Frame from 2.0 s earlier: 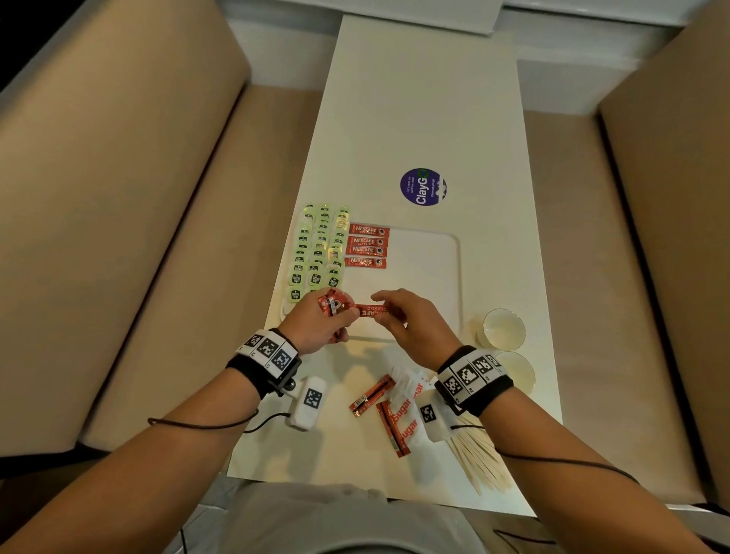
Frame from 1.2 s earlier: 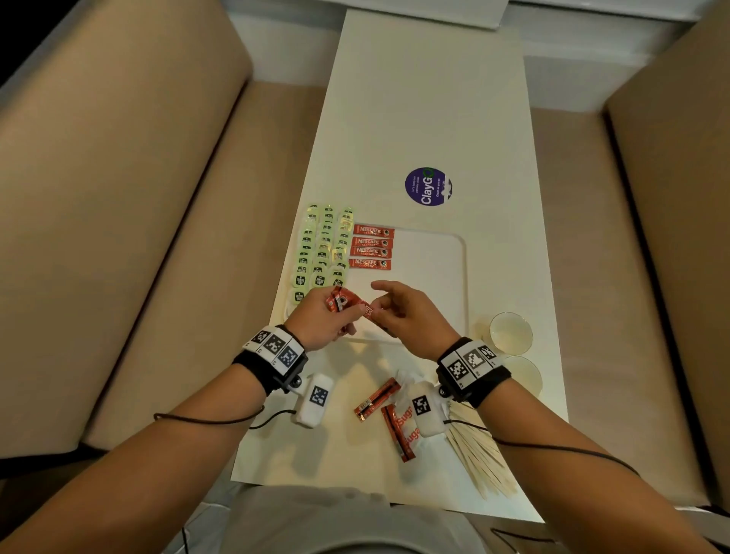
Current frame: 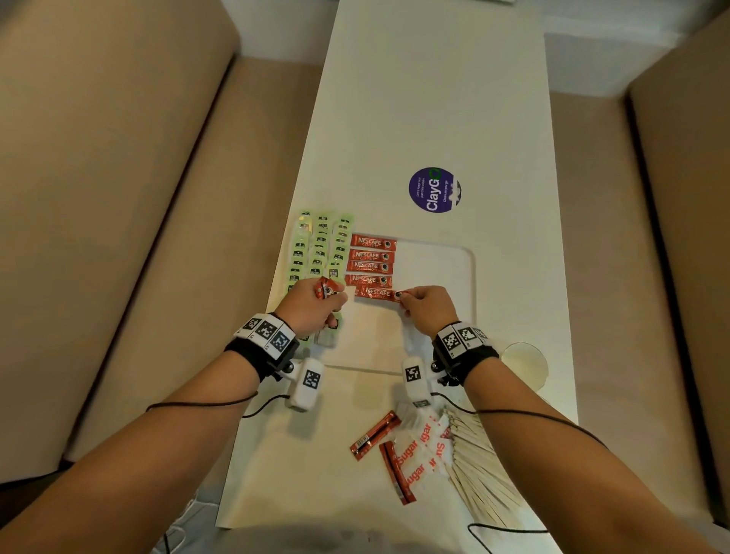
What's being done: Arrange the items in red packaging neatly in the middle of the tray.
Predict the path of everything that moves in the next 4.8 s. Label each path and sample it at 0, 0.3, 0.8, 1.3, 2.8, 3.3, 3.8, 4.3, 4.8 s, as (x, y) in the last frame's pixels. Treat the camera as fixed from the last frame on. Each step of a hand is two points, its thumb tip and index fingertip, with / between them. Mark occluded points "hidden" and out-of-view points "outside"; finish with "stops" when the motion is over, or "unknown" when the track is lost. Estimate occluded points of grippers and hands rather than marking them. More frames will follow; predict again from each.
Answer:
red Nescafe sachet: (378, 294) (367, 293) (366, 294) (360, 294) (363, 290) stops
red Nescafe sachet: (328, 288) (319, 292) (319, 299) (317, 303) (316, 306) (311, 294) (344, 295) (350, 301) (352, 310)
left hand: (344, 292)/(344, 290) (337, 296)/(338, 293) (335, 303)/(337, 303) (331, 309)/(333, 309) (329, 310)/(332, 309) (332, 286)/(338, 295) (338, 286)/(340, 297) (332, 292)/(333, 293) (341, 305)/(340, 301)
right hand: (404, 294)/(398, 305) (387, 296)/(385, 305) (388, 294)/(390, 302) (371, 283)/(363, 282) (376, 291)/(372, 290) (354, 300)/(356, 311) (358, 309)/(359, 314) (366, 326)/(371, 328) (359, 336)/(369, 335)

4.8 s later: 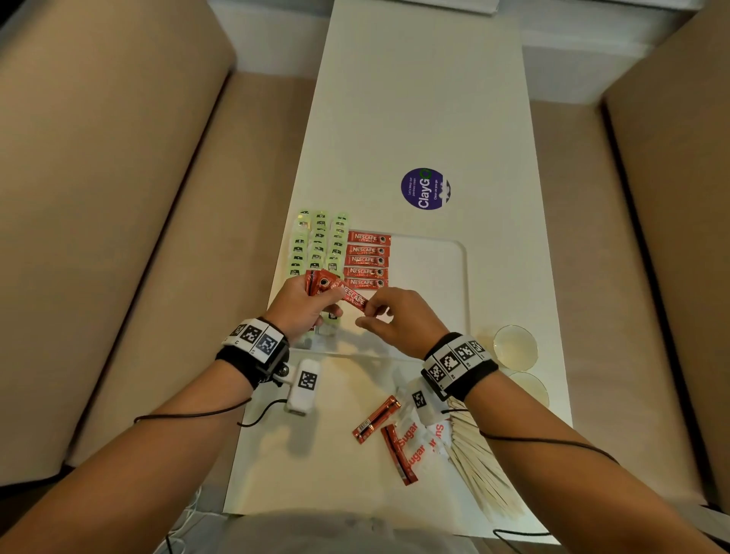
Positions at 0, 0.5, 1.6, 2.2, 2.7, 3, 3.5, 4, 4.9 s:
red Nescafe sachet: (322, 282) (328, 289) (316, 289) (318, 292) (318, 293) (318, 292) (316, 293) (327, 300) (357, 327)
left hand: (341, 292)/(340, 288) (343, 296)/(343, 297) (332, 296)/(333, 299) (334, 297)/(332, 302) (327, 303)/(330, 301) (326, 304)/(331, 302) (327, 303)/(330, 301) (329, 316)/(342, 306) (353, 330)/(351, 312)
right hand: (359, 320)/(368, 319) (369, 306)/(371, 301) (369, 307)/(368, 299) (367, 303)/(366, 302) (369, 298)/(367, 297) (369, 298)/(367, 297) (366, 298)/(365, 297) (359, 290)/(358, 286) (368, 321)/(366, 327)

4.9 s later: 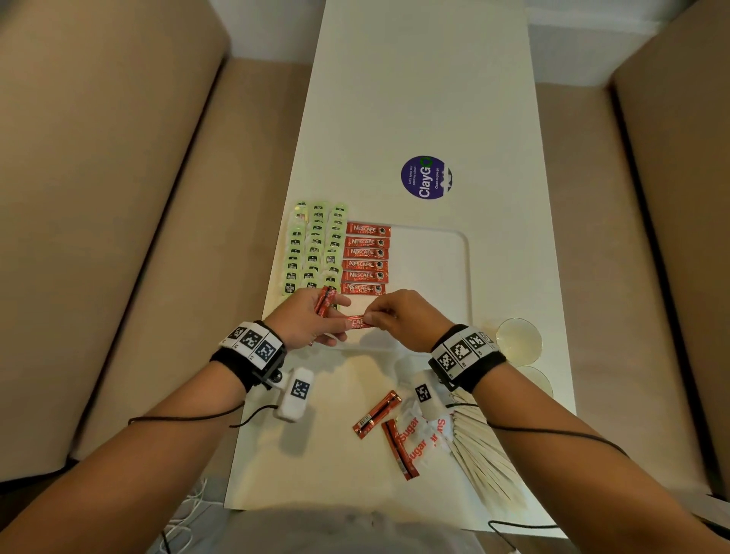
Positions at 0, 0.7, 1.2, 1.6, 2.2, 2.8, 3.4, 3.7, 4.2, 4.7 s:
red Nescafe sachet: (356, 322) (359, 319) (353, 305) (354, 303) (352, 301) (352, 300) stops
red Nescafe sachet: (325, 302) (323, 305) (307, 303) (306, 300) (307, 301) (317, 309) (338, 316) (351, 315) stops
left hand: (351, 325)/(349, 306) (350, 318)/(344, 311) (332, 313)/(330, 310) (331, 309)/(329, 306) (331, 312)/(328, 308) (327, 323)/(336, 317) (342, 343)/(369, 308) (344, 322)/(351, 307) (351, 322)/(352, 316) (343, 316)/(342, 311)
right hand: (367, 315)/(365, 322) (364, 326)/(364, 315) (362, 306)/(366, 302) (368, 305)/(372, 303) (363, 302)/(364, 303) (365, 302)/(365, 299) (343, 313)/(339, 320) (366, 312)/(361, 302) (372, 312)/(366, 311) (362, 322)/(362, 310)

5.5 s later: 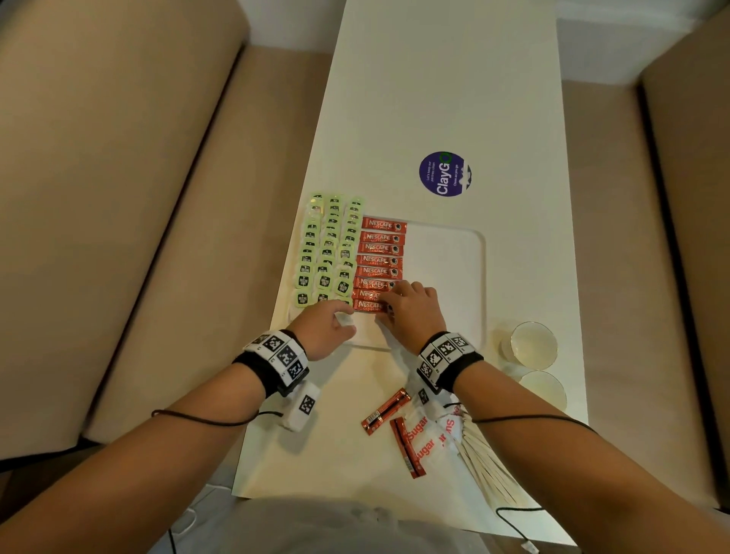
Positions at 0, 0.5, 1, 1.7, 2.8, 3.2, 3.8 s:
left hand: (354, 326)/(353, 311) (366, 347)/(364, 300) (362, 347)/(359, 301) (376, 328)/(361, 272) (375, 326)/(361, 274) (375, 324)/(361, 271) (380, 394)/(370, 386)
right hand: (379, 313)/(382, 302) (391, 308)/(391, 308) (392, 310)/(390, 308) (386, 296)/(388, 290) (397, 293)/(399, 299) (397, 294)/(396, 290) (403, 382)/(417, 381)

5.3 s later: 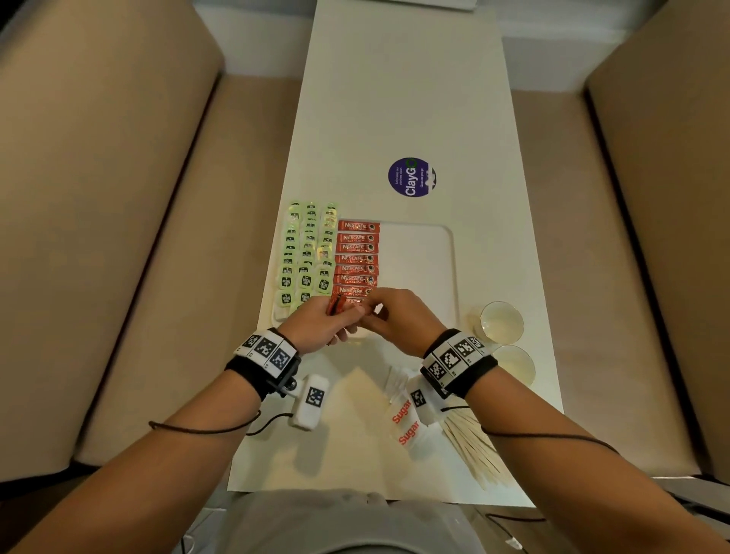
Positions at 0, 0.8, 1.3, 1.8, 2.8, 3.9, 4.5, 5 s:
red Nescafe sachet: (336, 303) (308, 293) (325, 303) (313, 289) (296, 313) (318, 322) (332, 319) (347, 311)
left hand: (362, 307)/(360, 319) (338, 298)/(340, 303) (354, 319)/(358, 309) (338, 294)/(335, 297) (309, 326)/(308, 324) (321, 334)/(329, 331) (336, 324)/(340, 314) (321, 312)/(322, 305)
right hand: (359, 318)/(365, 318) (365, 306)/(361, 310) (351, 299)/(349, 294) (359, 300)/(361, 309) (374, 315)/(378, 332) (376, 298)/(387, 324) (355, 312)/(353, 305) (370, 308)/(367, 313)

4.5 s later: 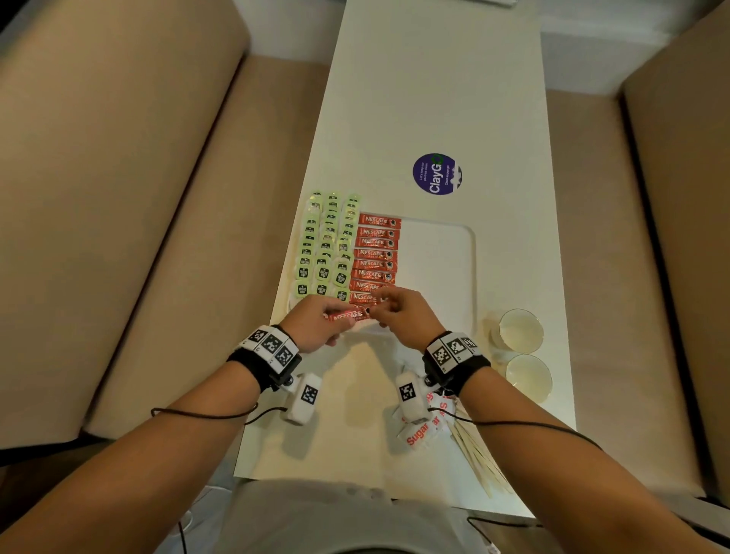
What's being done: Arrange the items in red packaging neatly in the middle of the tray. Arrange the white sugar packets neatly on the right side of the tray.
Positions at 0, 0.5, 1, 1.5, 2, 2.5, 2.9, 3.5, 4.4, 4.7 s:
red Nescafe sachet: (349, 314) (365, 308) (368, 325) stops
white sugar packet: hidden hidden hidden hidden hidden hidden hidden (412, 411) (391, 367) (380, 344)
white sugar packet: hidden hidden hidden hidden hidden hidden hidden (428, 395) (426, 358) (429, 346)
left hand: (353, 320)/(357, 309) (338, 307)/(339, 299) (339, 329)/(349, 319) (359, 339)/(360, 323) (361, 333)/(365, 303) (368, 339)/(364, 294) (373, 338)/(373, 307) (417, 402)/(417, 353) (394, 359)/(397, 351) (379, 334)/(387, 336)
right hand: (373, 309)/(370, 302) (387, 306)/(383, 311) (390, 324)/(392, 329) (385, 325)/(391, 331) (386, 306)/(391, 305) (377, 314)/(378, 303) (392, 307)/(395, 285) (427, 407)/(426, 370) (427, 357)/(429, 357) (429, 343)/(431, 349)

